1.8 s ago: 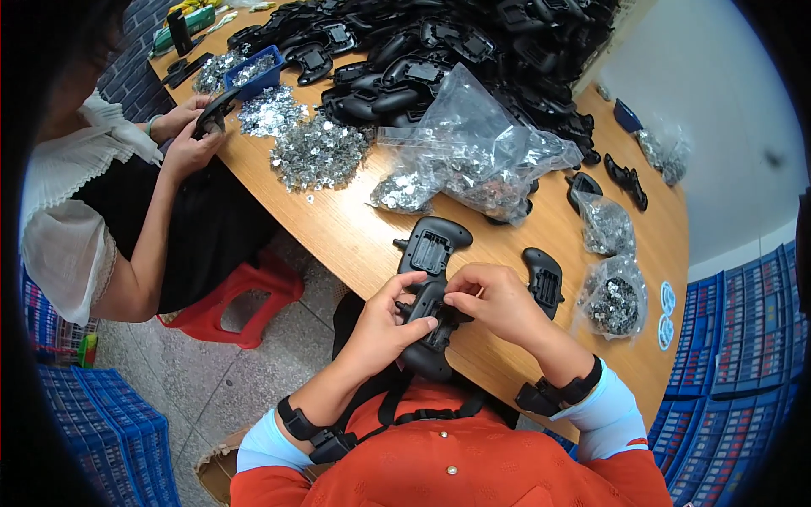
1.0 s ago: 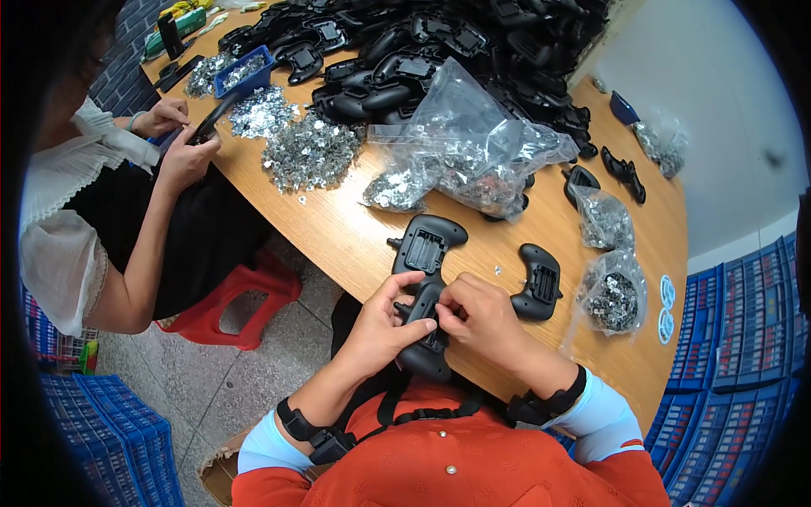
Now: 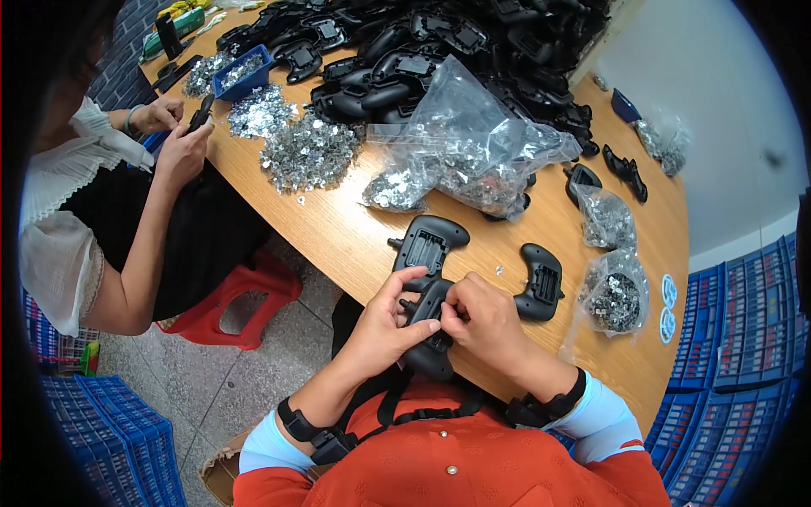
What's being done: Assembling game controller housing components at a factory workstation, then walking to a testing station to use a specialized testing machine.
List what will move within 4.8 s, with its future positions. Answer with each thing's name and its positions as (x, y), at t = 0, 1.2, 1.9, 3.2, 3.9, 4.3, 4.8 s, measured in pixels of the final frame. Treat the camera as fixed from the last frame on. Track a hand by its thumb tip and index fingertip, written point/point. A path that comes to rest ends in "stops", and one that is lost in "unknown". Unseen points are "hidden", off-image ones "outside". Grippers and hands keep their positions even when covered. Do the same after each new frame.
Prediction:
black game controller housing: (428, 330) (456, 332) (467, 346) hidden hidden hidden hidden
open brown cardboard box: (223, 472) (223, 472) (223, 472) (223, 472) outside outside outside
left hand: (436, 327)/(427, 272) (452, 337)/(451, 287) (461, 332)/(464, 305) outside outside outside outside
right hand: (446, 306)/(452, 304) (506, 383)/(511, 378) (545, 344)/(543, 338) (145, 426)/(147, 421) (132, 473)/(130, 468) (145, 494)/(145, 493) outside

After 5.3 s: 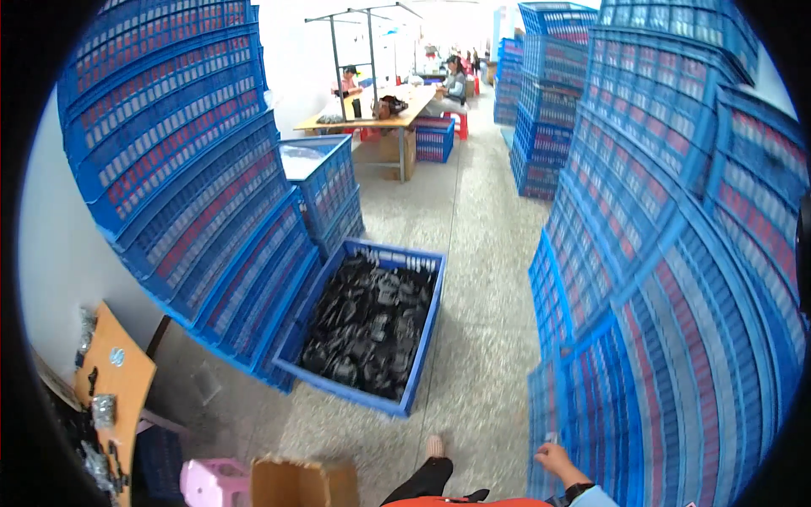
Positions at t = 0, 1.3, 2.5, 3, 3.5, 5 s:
left hand: (330, 485)/(326, 483) (456, 169)/(452, 168) (455, 124)/(452, 126) (447, 125)/(444, 127) unknown
right hand: (531, 456)/(534, 453) (523, 202)/(523, 206) (499, 134)/(502, 136) (491, 119)/(493, 121) (500, 108)/(502, 109) (472, 88)/(473, 89)

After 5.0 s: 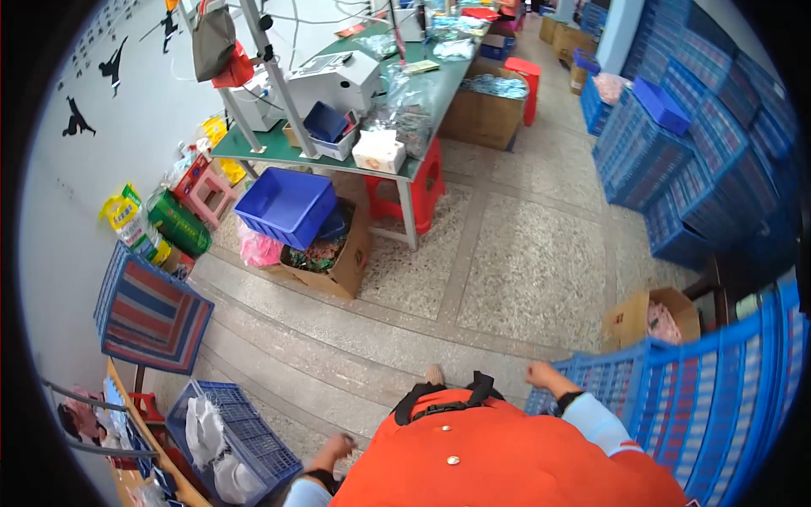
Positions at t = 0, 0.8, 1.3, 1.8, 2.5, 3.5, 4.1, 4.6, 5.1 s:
left hand: (361, 440)/(354, 436) (349, 199)/(346, 198) (322, 138)/(315, 132) (345, 138)/(336, 133) (334, 138)/(327, 138) (336, 133)/(321, 136) (336, 127)/(320, 127) stops
right hand: (529, 378)/(532, 377) (475, 154)/(477, 154) (365, 122)/(365, 122) (361, 135)/(366, 137) (344, 136)/(348, 131) (345, 138)/(342, 134) (349, 173)/(351, 171) (353, 152)/(350, 153) (356, 142)/(355, 142)

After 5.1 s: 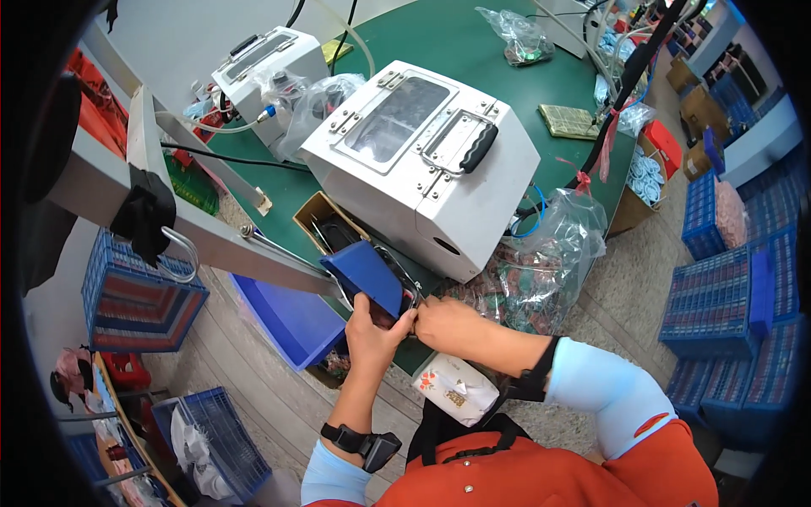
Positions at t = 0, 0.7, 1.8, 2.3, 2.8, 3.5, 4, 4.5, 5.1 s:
small thin screwdriver: hidden (472, 378) outside hidden hidden hidden hidden hidden hidden
small dark blue parts bin: (364, 276) (363, 299) hidden hidden hidden hidden hidden hidden hidden
left hand: (413, 311)/(379, 302) (396, 422)/(378, 403) outside outside unknown
right hand: (431, 333)/(428, 324) (504, 379)/(488, 371) outside unknown

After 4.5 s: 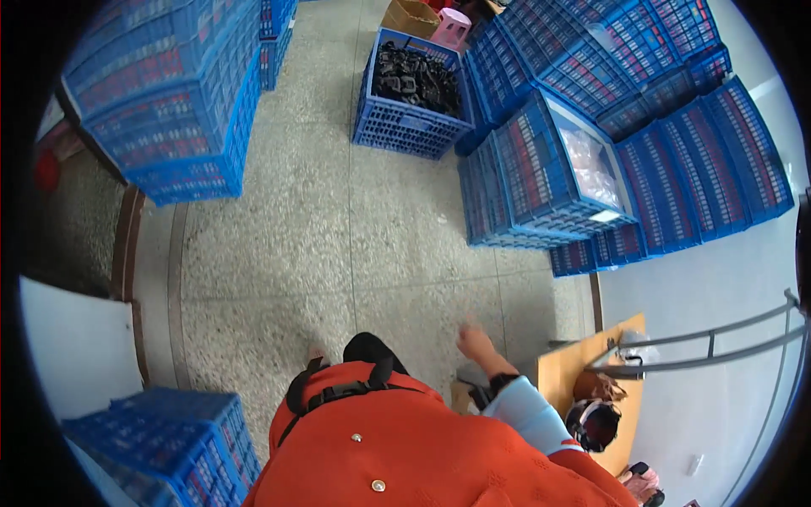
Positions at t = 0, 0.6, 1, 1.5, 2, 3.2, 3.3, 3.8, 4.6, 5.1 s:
small thin screwdriver: hidden (404, 73) (409, 38) (413, 12) (422, 24) (497, 12) (495, 9) (487, 7) (491, 8) outside
left hand: (73, 360)/(86, 309) outside (307, 2)/(307, 3) outside outside outside outside outside outside outside
right hand: (460, 338)/(462, 336) (409, 76)/(410, 74) (404, 93)/(404, 94) (417, 13)/(418, 15) (422, 24)/(423, 25) (496, 13)/(498, 13) (496, 10)/(496, 11) (488, 9)/(489, 8) (492, 7)/(490, 9) outside

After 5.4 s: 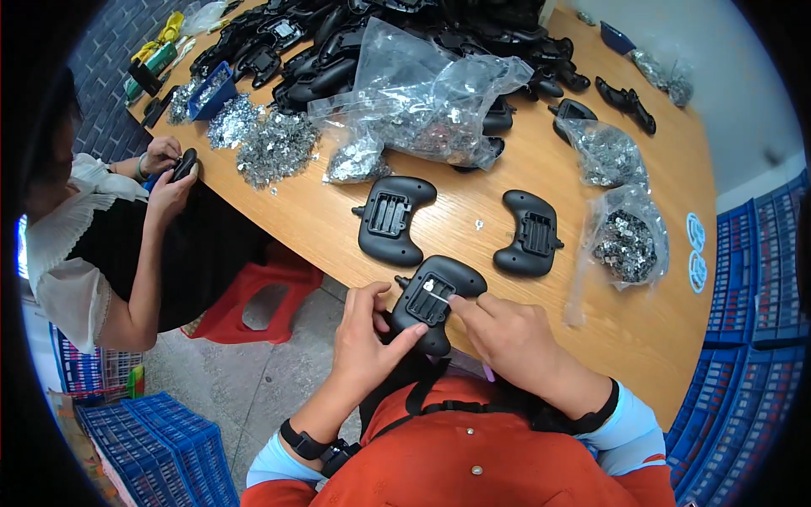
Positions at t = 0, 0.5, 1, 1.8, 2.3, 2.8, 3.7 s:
black game controller housing: (433, 298) (438, 299) (436, 307) (435, 320) (438, 323) (429, 321) (433, 310)
small thin screwdriver: (444, 300) (440, 297) (457, 291) (441, 277) (434, 289) (451, 315) (479, 287)
left hand: (422, 331)/(386, 290) (426, 330)/(399, 289) (421, 335)/(394, 288) (433, 345)/(408, 289) (439, 350)/(416, 290) (423, 332)/(400, 278) (436, 318)/(414, 260)
right hand: (474, 324)/(458, 302) (461, 329)/(461, 315) (484, 315)/(470, 292) (443, 295)/(457, 287) (453, 305)/(456, 298) (483, 333)/(468, 312) (501, 315)/(499, 298)

